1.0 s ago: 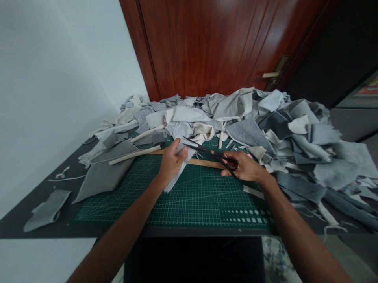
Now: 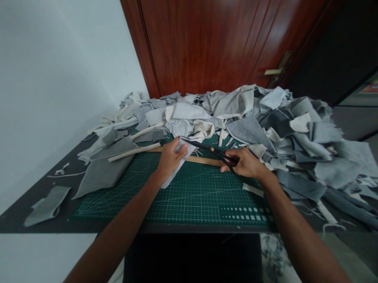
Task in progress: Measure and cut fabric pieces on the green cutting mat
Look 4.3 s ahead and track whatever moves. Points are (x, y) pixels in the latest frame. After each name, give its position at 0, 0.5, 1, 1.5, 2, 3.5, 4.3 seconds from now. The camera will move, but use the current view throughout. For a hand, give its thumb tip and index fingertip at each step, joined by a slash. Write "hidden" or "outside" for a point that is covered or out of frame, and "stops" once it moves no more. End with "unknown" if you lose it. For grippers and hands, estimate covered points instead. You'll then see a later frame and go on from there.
black scissors: (214, 151) (213, 150) (216, 146) (217, 145) (214, 146) (211, 146) (219, 141)
light grey fabric piece: (178, 163) (177, 164) (177, 162) (179, 156) (183, 156) (185, 154) (183, 160)
left hand: (186, 145)/(184, 148) (188, 145)/(183, 152) (188, 146)/(183, 152) (182, 138)/(177, 152) (185, 143)/(181, 152) (188, 155)/(190, 149) (184, 141)/(185, 145)
right hand: (219, 171)/(233, 166) (219, 169)/(233, 166) (220, 165)/(234, 164) (221, 165)/(232, 160) (222, 162)/(231, 161) (221, 158)/(226, 160) (221, 160)/(229, 156)

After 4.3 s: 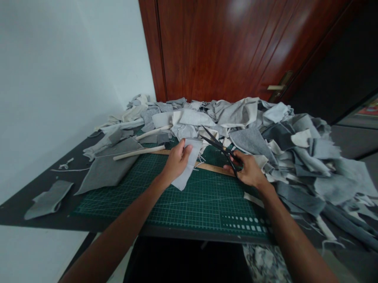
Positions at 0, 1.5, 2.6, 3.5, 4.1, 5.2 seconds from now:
black scissors: (224, 149) (218, 158) stops
right hand: (224, 167)/(233, 164) (222, 177)/(231, 172) (222, 174)/(234, 174) (222, 175)/(230, 170) stops

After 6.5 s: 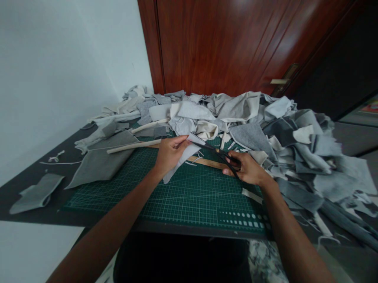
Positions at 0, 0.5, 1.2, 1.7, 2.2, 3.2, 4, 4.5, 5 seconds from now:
light grey fabric piece: (182, 159) (183, 159) (183, 158) (180, 156) (182, 158) (182, 156) (184, 152) (185, 152) (184, 146)
left hand: (191, 141)/(195, 140) (192, 143)/(196, 140) (193, 142)/(194, 145) (188, 136)/(187, 137) (192, 141)/(190, 140) (192, 141)/(191, 141) (191, 138)/(179, 133) (191, 138)/(180, 137) (186, 136)/(177, 135)

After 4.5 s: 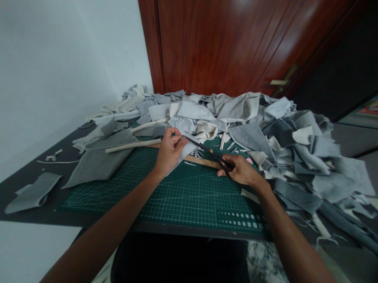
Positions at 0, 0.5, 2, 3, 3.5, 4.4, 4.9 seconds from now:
light grey fabric piece: (184, 152) (183, 146) (183, 152) (180, 160) (183, 153) (182, 146) (186, 151)
left hand: (190, 138)/(180, 137) (186, 135)/(177, 135) (189, 136)/(175, 141) (190, 142)/(173, 144) (189, 139)/(187, 139) (183, 134)/(184, 137) (190, 139)/(191, 141)

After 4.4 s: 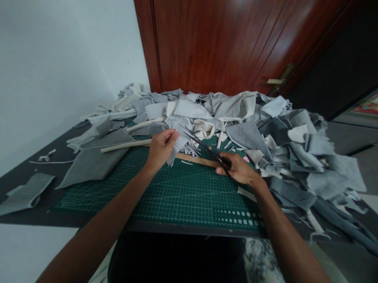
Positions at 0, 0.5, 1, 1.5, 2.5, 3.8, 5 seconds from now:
black scissors: (210, 150) (210, 151) (211, 146) (209, 152) (209, 151) (219, 141) (222, 148)
light grey fabric piece: (178, 145) (181, 151) (181, 147) (180, 149) (180, 148) (165, 136) (180, 157)
bunch of thin fabric trimmings: (191, 150) (191, 150) (191, 150) (191, 150) (191, 150) (191, 150) (201, 150)
left hand: (179, 133)/(181, 136) (186, 138)/(187, 140) (184, 137)/(184, 139) (185, 137)/(181, 136) (182, 134)/(174, 131) (169, 126)/(159, 122) (195, 159)/(198, 147)
right hand: (213, 170)/(222, 167) (212, 172)/(223, 168) (213, 166)/(226, 167) (211, 172)/(221, 168) (212, 172)/(221, 168) (223, 156)/(229, 155) (234, 163)/(232, 157)

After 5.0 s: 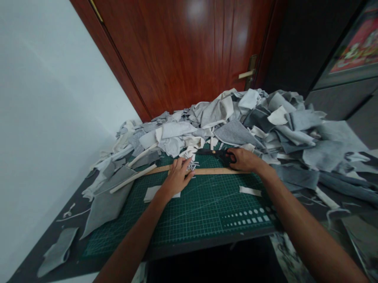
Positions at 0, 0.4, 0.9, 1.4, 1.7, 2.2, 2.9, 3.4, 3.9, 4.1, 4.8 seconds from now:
bunch of thin fabric trimmings: (192, 165) (193, 166) (210, 232) hidden hidden hidden hidden hidden hidden hidden hidden
left hand: (194, 172)/(193, 160) (196, 169)/(194, 170) (213, 217)/(204, 219) (189, 142)/(189, 134) (187, 171)/(192, 164) (193, 170)/(191, 172) (190, 181)/(192, 182) (185, 166)/(188, 166) (186, 166)/(186, 168) (186, 166)/(186, 168) (183, 166)/(183, 169)

